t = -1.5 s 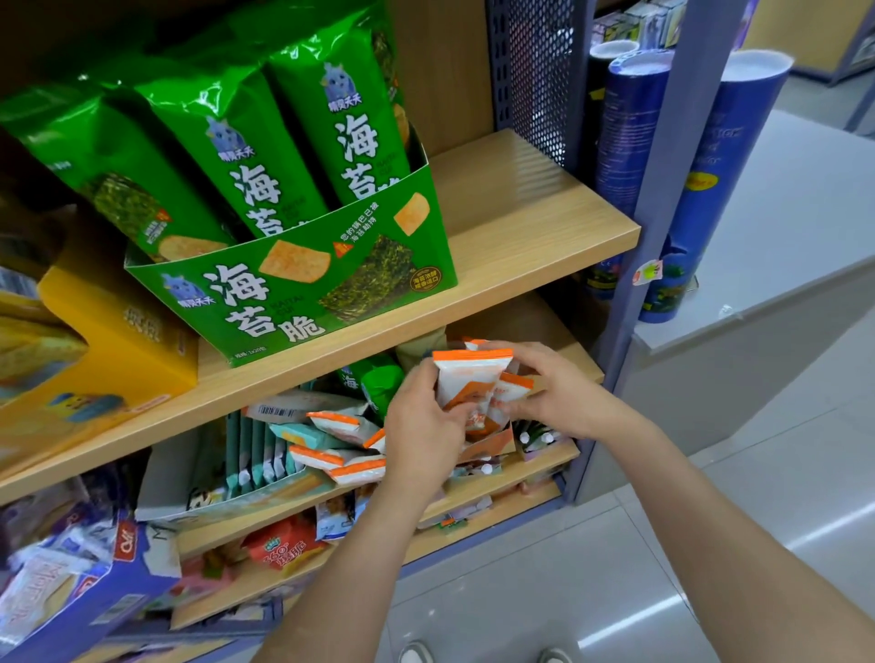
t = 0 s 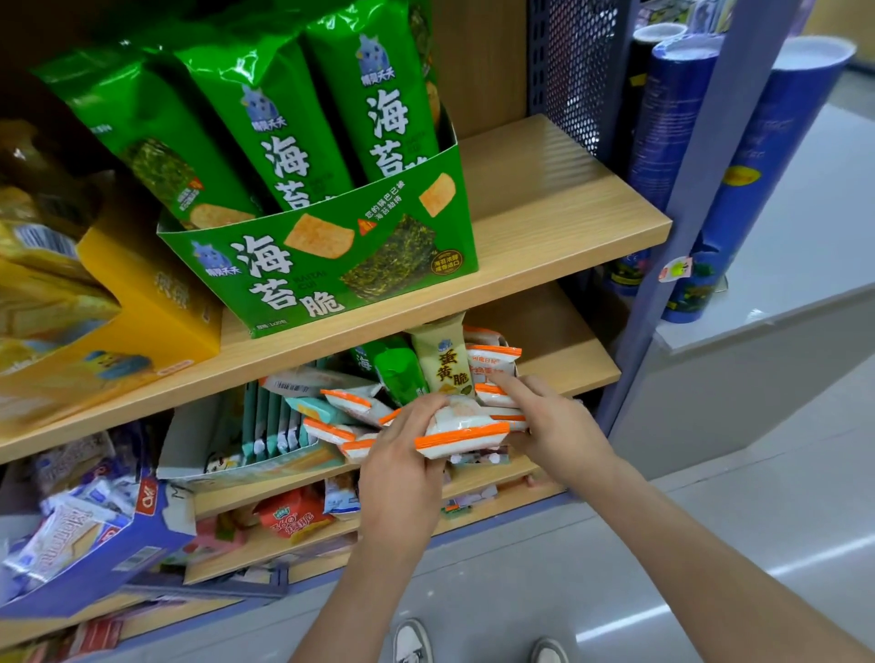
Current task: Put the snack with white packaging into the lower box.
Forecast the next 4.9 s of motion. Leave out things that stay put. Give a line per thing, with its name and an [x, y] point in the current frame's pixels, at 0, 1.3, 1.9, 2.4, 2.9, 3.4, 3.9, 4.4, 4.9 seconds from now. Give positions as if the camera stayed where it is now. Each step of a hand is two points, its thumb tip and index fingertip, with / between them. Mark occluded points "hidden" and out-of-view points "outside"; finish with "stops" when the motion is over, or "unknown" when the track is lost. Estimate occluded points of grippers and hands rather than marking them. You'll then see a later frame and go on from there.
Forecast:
white snack packet with orange ends: [461, 427] [401, 451] [404, 421] [430, 391] [440, 380] [429, 370] stops
cream egg-yolk crisp packet: [443, 358] [401, 376] [408, 345] [548, 289] [547, 520] [521, 486] [542, 439] [552, 444] [459, 494]
orange snack display box: [464, 469] [464, 469] [464, 469] [464, 469] [464, 469] [464, 469] [483, 420] [486, 427] [325, 501]
left hand: [437, 449]/[448, 395] [433, 452]/[430, 410] [417, 431]/[428, 391] [450, 395]/[443, 375] [472, 372]/[447, 341] [456, 463]/[451, 404] [464, 400]/[474, 375] [467, 401]/[483, 397] [462, 486]/[460, 421]
right hand: [498, 432]/[490, 370] [437, 360]/[433, 355] [503, 326]/[503, 327] [702, 289]/[745, 307] [535, 417]/[538, 421] [499, 409]/[503, 412] [572, 358]/[574, 358] [616, 329]/[623, 334] [584, 284]/[556, 284]

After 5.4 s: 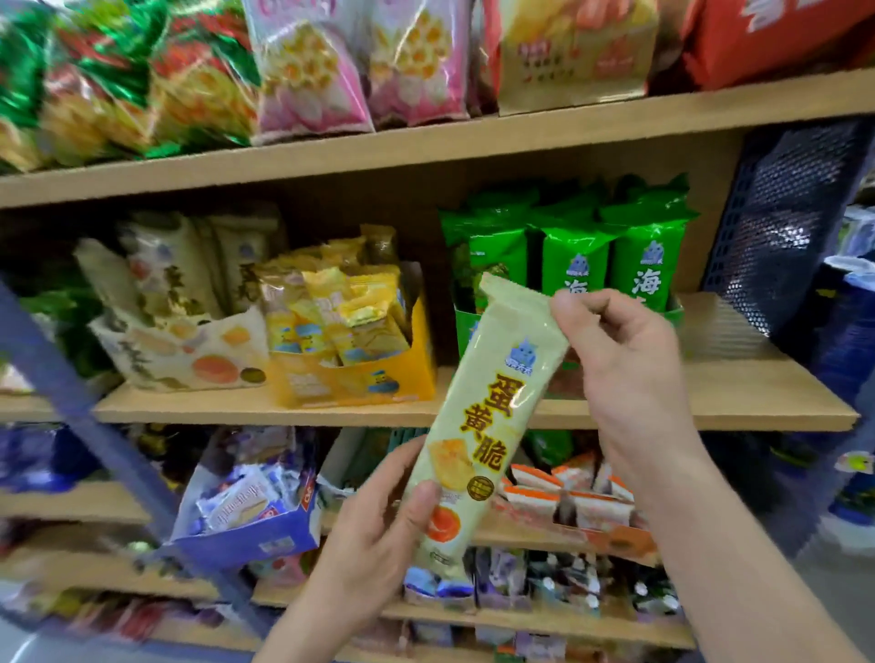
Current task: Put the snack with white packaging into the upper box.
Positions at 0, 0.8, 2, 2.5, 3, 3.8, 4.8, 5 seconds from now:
cream egg-yolk crisp packet: [481, 421] [134, 203] [78, 260] [88, 268] [114, 291] [209, 289] [174, 322] [154, 297]
cream egg-yolk crisp packet: [171, 280] [171, 280] [28, 303] [8, 271] [85, 306] [85, 273] hidden hidden
cream egg-yolk crisp display box: [189, 353] [134, 341] [17, 351] [17, 351] [17, 351] [78, 350] [44, 359] [13, 352]
left hand: [438, 481]/[441, 435] [131, 318]/[151, 342] [13, 308]/[41, 285] outside/[17, 209] [77, 277]/[115, 253] [53, 324]/[59, 259] [139, 354]/[127, 312] [180, 346]/[146, 294]
right hand: [550, 284]/[544, 319] [88, 151]/[88, 108] [50, 223]/[65, 194] [74, 248]/[73, 212] [73, 265]/[115, 212] [184, 294]/[177, 219] [223, 325]/[200, 295] [85, 282]/[153, 245]

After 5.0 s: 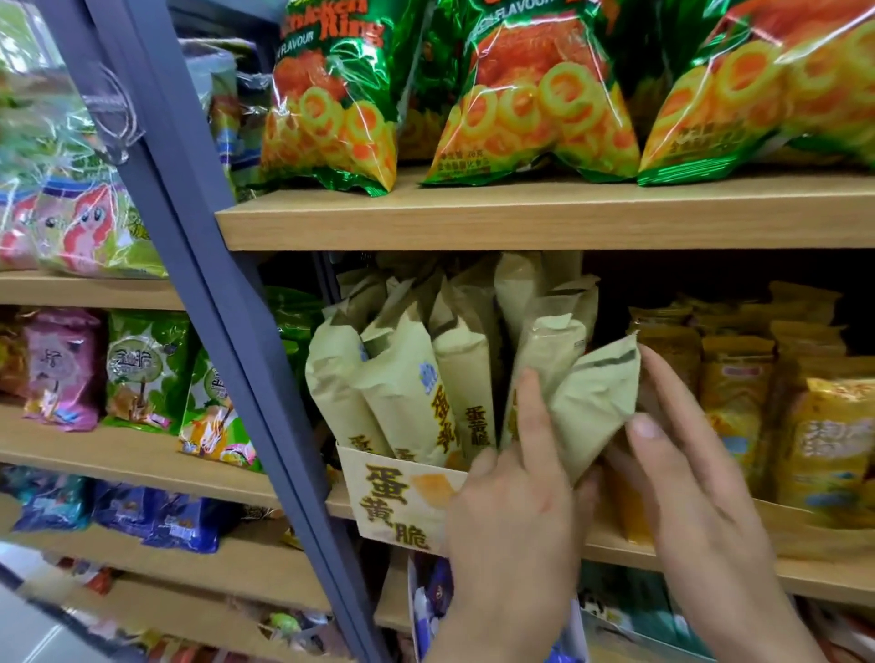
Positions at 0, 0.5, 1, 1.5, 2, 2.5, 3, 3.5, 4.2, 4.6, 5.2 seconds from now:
cream egg-yolk crisp packet: [591, 407] [559, 403] [596, 354] [573, 378] [597, 381] [631, 356] [631, 356] [631, 356] [631, 356] hidden hidden
cream egg-yolk crisp display box: [417, 503] [479, 517] [494, 525] [506, 520] [506, 520] [506, 520] [500, 531] [562, 531] [552, 510] [536, 540] [552, 539]
left hand: [595, 480]/[508, 380] [432, 428]/[418, 328] [546, 442]/[519, 352] [477, 426]/[501, 380] [456, 351]/[467, 357] [459, 430]/[476, 404] [548, 422]/[535, 369] [571, 420]/[581, 397] [564, 517]/[540, 493] [396, 535]/[421, 521] [335, 500]/[296, 413]
right hand: [638, 424]/[638, 334] [540, 463]/[548, 337] [496, 477]/[491, 350] [534, 394]/[591, 284] [599, 403]/[641, 269] [527, 451]/[547, 333] [548, 568]/[557, 413] [583, 529]/[571, 447] [638, 454]/[643, 369] [637, 544]/[596, 431] [584, 548]/[553, 486]

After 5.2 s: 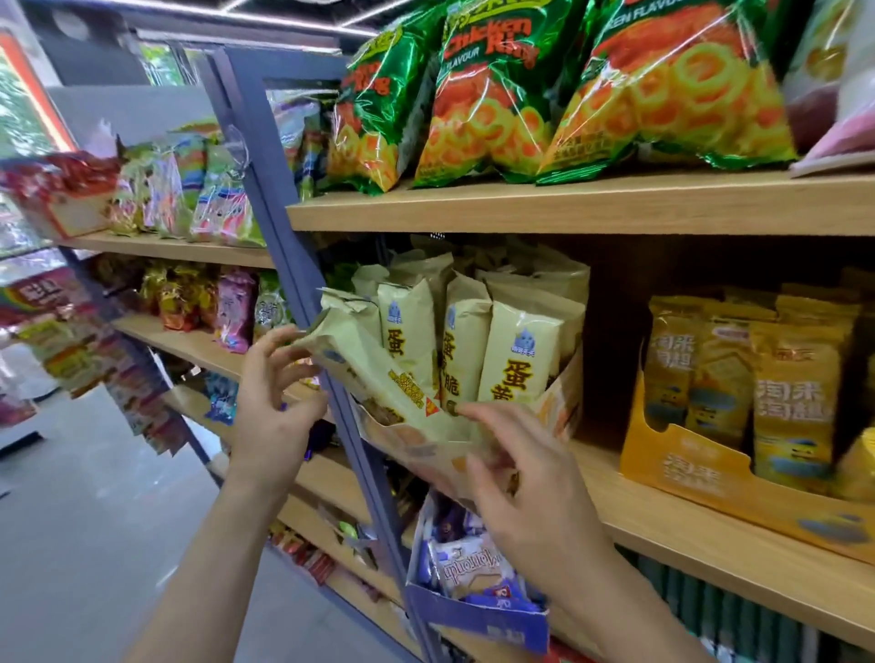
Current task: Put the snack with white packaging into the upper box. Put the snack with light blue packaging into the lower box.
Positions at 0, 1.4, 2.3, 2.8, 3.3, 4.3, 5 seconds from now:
cream egg-yolk crisp display box: [458, 451] [449, 467] [449, 467] [449, 467] [447, 452] [489, 409] [458, 367]
left hand: [325, 393]/[303, 331] [485, 426]/[477, 341] [423, 358]/[465, 290] [449, 317]/[446, 267] [402, 344]/[380, 296] [442, 379]/[442, 354] [586, 555]/[601, 562]
right hand: [464, 452]/[445, 402] [491, 347]/[522, 317] [469, 385]/[494, 328] [495, 392]/[510, 352] [502, 367]/[509, 323] [523, 413]/[520, 366] outside

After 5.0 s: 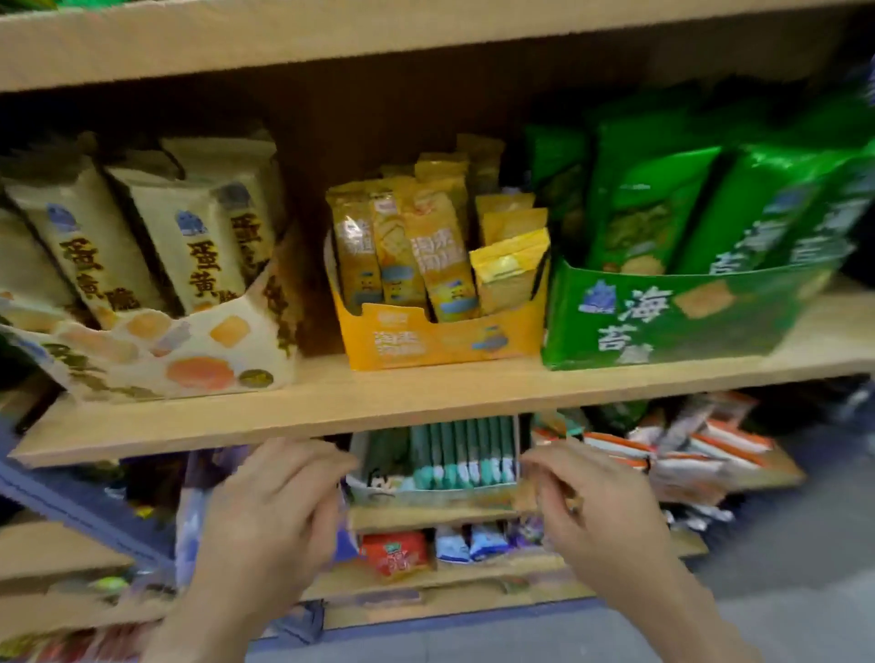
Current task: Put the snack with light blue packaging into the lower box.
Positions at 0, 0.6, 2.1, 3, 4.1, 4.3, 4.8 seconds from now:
orange snack display box: [677, 485] [659, 494] [676, 538] [620, 505] [637, 535] [640, 536] [657, 551]
light blue snack packet: [554, 422] [554, 422] [662, 472] [679, 549] [668, 481] [674, 475] [829, 502]
white snack packet with orange ends: hidden [624, 445] [624, 445] [624, 445] [624, 445] [624, 445] [640, 471]
left hand: [321, 459]/[346, 457] [574, 492]/[584, 470] [651, 473]/[648, 448] [650, 618]/[674, 590] [599, 515]/[599, 500] [607, 513]/[601, 497] [632, 496]/[657, 474]
right hand: [540, 469]/[517, 463] [725, 530]/[713, 481] [689, 549]/[724, 481] [655, 542]/[647, 500] [668, 488]/[745, 440] [690, 510]/[785, 449] [762, 505]/[834, 474]

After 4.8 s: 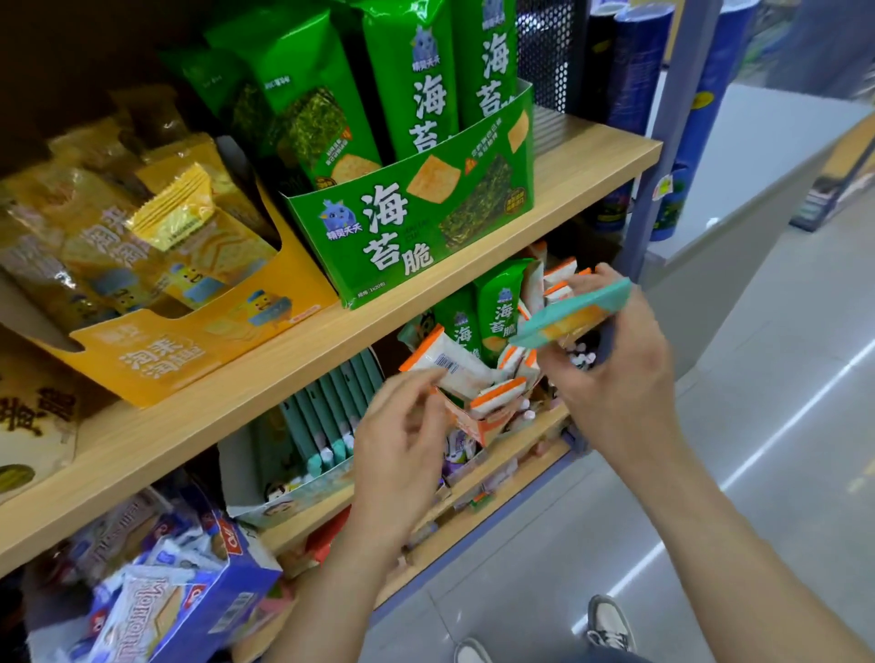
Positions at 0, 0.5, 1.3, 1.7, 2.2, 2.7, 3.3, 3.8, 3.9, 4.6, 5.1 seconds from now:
orange snack display box: [489, 424] [489, 424] [454, 409] [454, 402] [471, 405] stops
light blue snack packet: [574, 314] [535, 388] [506, 373] [506, 364] [511, 374] [402, 613] outside [401, 556] [405, 556] [372, 502] [353, 477]
light blue snack packet: [413, 335] [413, 335] [413, 335] [403, 349] [355, 458] [361, 628] outside [384, 540] [388, 544] [357, 499] [338, 473]
light blue snack display box: [294, 472] [294, 472] [294, 472] [294, 472] [294, 472] [294, 472] [294, 472] [301, 466] [313, 442] [338, 487] [350, 471]
white snack packet with orange ends: [448, 364] [480, 382] [458, 370] stops
left hand: [438, 390]/[452, 360] [445, 398]/[466, 362] [402, 409]/[417, 351] [402, 415]/[402, 362] [342, 445]/[336, 434] [333, 540]/[324, 526] outside [281, 557]/[306, 509] [283, 521]/[283, 485] [276, 541]/[282, 542] [322, 520]/[293, 486]
right hand: [533, 342]/[568, 290] [515, 386]/[531, 359] [481, 382]/[501, 361] [485, 367]/[507, 342] [483, 388]/[505, 347] [364, 645]/[367, 568] [322, 630]/[299, 652] [376, 565]/[393, 472] [383, 558]/[379, 509] [347, 525]/[357, 457] [339, 496]/[353, 438]

